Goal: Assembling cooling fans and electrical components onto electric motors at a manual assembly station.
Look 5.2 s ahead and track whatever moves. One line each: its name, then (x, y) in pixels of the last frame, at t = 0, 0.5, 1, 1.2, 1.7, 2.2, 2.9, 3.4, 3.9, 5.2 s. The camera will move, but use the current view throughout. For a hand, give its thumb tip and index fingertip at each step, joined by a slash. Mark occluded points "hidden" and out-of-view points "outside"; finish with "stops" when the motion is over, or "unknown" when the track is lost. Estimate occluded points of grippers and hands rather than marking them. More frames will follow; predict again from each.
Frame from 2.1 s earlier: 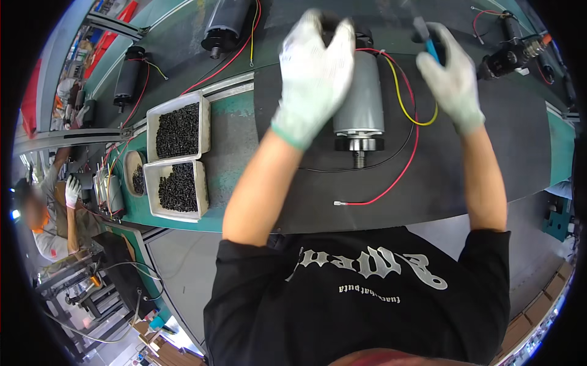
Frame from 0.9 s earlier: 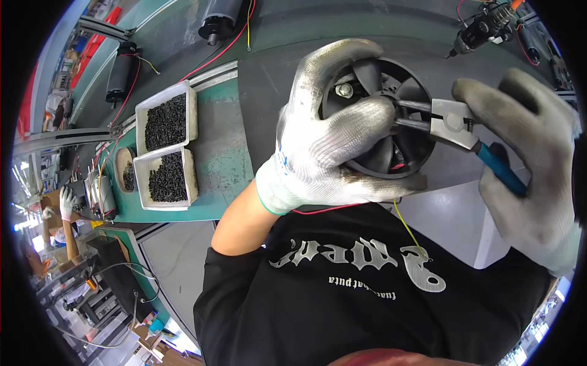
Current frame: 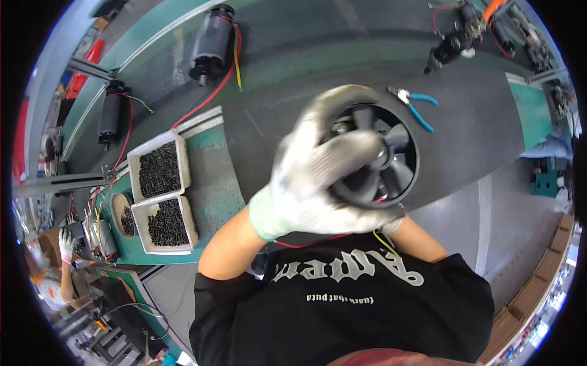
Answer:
grey cylindrical motor with black fan: (374, 156) (337, 5) outside outside outside outside outside outside hidden hidden
grey cylindrical motor with black fan: (211, 44) (211, 44) (211, 44) (219, 38) (203, 40) (253, 95) (273, 114) (273, 114) (273, 114) (283, 132)
grey and black pneumatic screwdriver: (456, 43) (456, 43) (456, 43) (456, 43) (456, 43) (456, 43) (456, 43) (427, 64) (413, 148) (360, 136)
left hand: (386, 203)/(373, 143) (291, 200)/(270, 172) (238, 141)/(206, 126) (220, 100)/(199, 92) (219, 100)/(216, 98) (276, 227)/(267, 220) (149, 160)/(142, 162) (199, 196)/(200, 184) (281, 173)/(297, 162) (290, 168)/(301, 167)
right hand: (343, 206)/(330, 153) (329, 2)/(339, 13) (226, 57)/(225, 56) (207, 64)/(217, 70) (180, 78)/(188, 75) (301, 147)/(300, 139) (481, 79)/(487, 72) (438, 62)/(423, 31) (475, 149)/(448, 61) (401, 132)/(362, 88)

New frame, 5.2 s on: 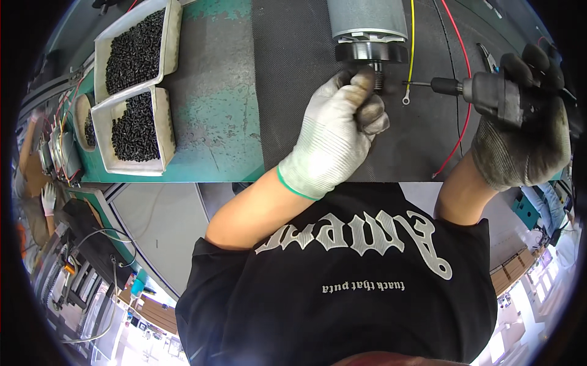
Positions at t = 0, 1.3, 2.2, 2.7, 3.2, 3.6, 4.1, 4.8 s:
grey cylindrical motor with black fan: (367, 18) outside (361, 7) stops
grey and black pneumatic screwdriver: (518, 101) (523, 82) (525, 120) (554, 160) (531, 155) (529, 158) (525, 143) (507, 106)
left hand: (360, 71)/(375, 75) (372, 97)/(349, 83) (113, 123)/(108, 122) (370, 90)/(403, 79) (389, 98)/(400, 95) (411, 127)/(401, 119) (390, 107)/(397, 111) (358, 79)/(387, 113)

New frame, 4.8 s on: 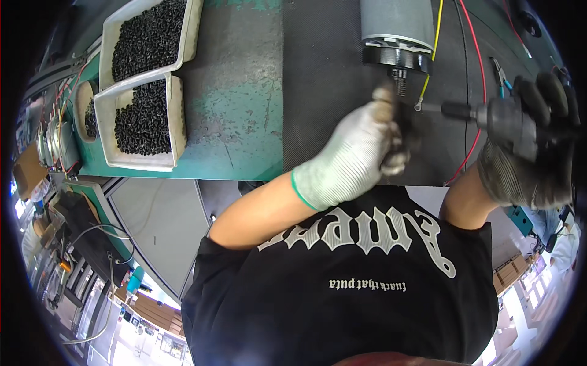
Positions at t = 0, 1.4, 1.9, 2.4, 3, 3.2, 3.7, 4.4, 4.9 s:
grey cylindrical motor with black fan: (396, 20) (412, 11) outside outside outside outside outside outside outside
blue-handled pliers: (501, 76) (501, 76) (501, 76) (501, 76) (501, 76) (501, 76) (535, 103) (519, 85) outside
left hand: (388, 85)/(410, 119) (408, 94)/(387, 80) (93, 112)/(92, 118) (91, 99)/(87, 100) (90, 95)/(88, 97) (80, 102)/(80, 100) outside unknown

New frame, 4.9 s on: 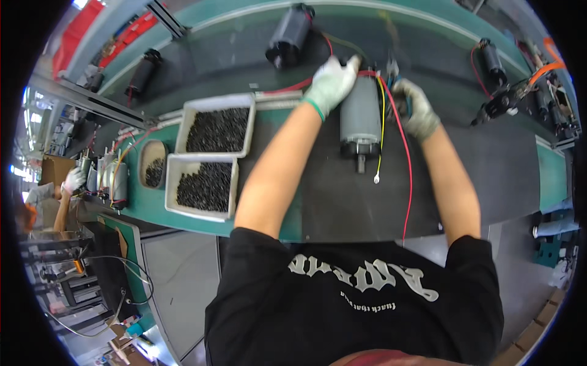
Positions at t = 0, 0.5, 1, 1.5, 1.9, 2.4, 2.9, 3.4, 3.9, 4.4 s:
grey cylindrical motor with black fan: (360, 110) (394, 146) (388, 168) (406, 129) (432, 41) (452, 50) stops
grey cylindrical motor with black fan: (290, 35) (290, 35) (290, 35) (290, 35) (290, 35) (318, 32) (306, 26) (301, 21) (370, 81) (374, 104)
blue-handled pliers: (393, 78) (465, 145) (454, 125) (448, 128) stops
left hand: (357, 59)/(335, 64) (400, 194)/(393, 78) (404, 202)/(394, 146) (428, 212)/(414, 152) (269, 234)/(270, 231) (275, 221)/(276, 218) (276, 216)/(275, 213) (280, 212)/(278, 210) (293, 221)/(287, 214) (227, 113)/(221, 105)
right hand: (394, 84)/(395, 90) (470, 164)/(451, 117) (465, 120)/(448, 87) (365, 185)/(376, 148) (425, 47)/(436, 45) (314, 48)/(311, 56) (257, 45)/(269, 45) (263, 39)/(271, 43) (395, 136)/(401, 135) (364, 167)/(368, 165)

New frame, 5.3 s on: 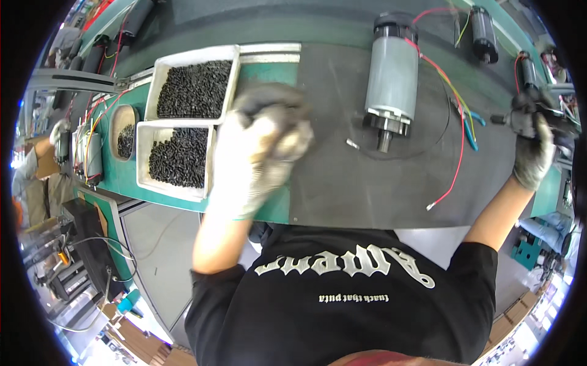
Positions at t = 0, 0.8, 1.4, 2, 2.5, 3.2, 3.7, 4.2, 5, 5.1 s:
grey cylindrical motor with black fan: (392, 78) (392, 78) (392, 78) (391, 94) (392, 94) (387, 80) (387, 80) (387, 80) (390, 85) (395, 88)
grey and black pneumatic screwdriver: (537, 121) (505, 158) (482, 175) (473, 150) (460, 150) (495, 156) (499, 166) (492, 193) (466, 142) (462, 150)
left hand: (271, 113)/(289, 98) (371, 122)/(399, 132) (395, 165)/(393, 178) (370, 140)/(387, 138) (375, 135)/(392, 144) (171, 145)/(160, 144) (163, 146)/(161, 143) (351, 159)/(380, 165) (375, 136)/(388, 145) (386, 142)/(395, 152)
right hand: (540, 115)/(536, 85) (563, 165)/(558, 120) (530, 190)/(528, 149) (507, 162)/(507, 125) (467, 141)/(476, 104) (509, 152)/(506, 136) (506, 159)/(507, 140) (539, 193)/(545, 151) (492, 136)/(500, 100) (486, 146)/(503, 111)

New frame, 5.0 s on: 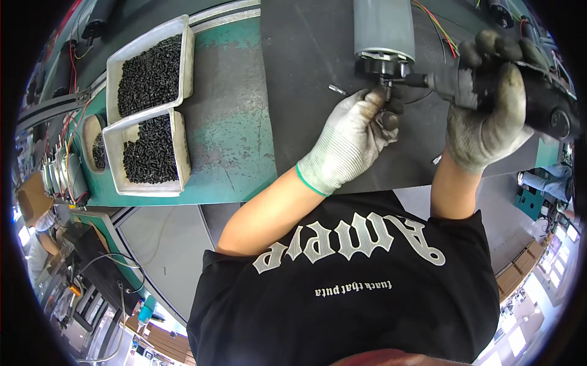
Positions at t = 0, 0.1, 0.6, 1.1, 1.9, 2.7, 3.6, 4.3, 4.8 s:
grey cylindrical motor with black fan: (383, 27) (389, 31) (394, 35) (396, 24) (393, 19) (393, 19) (393, 19) (393, 19) (375, 22)
blue-handled pliers: (470, 63) (470, 63) (470, 63) (470, 63) (470, 63) (509, 85) (546, 102) hidden outside
grey and black pneumatic screwdriver: (491, 90) (486, 95) (449, 71) (546, 125) hidden hidden hidden hidden hidden
left hand: (372, 84)/(388, 95) (386, 91)/(396, 102) (393, 93)/(403, 103) (402, 96)/(401, 102) (94, 153)/(86, 153) (88, 136)/(90, 135) (171, 54)/(184, 42) outside outside
right hand: (519, 85)/(523, 47) (513, 97)/(528, 59) (490, 76)/(488, 41) unknown

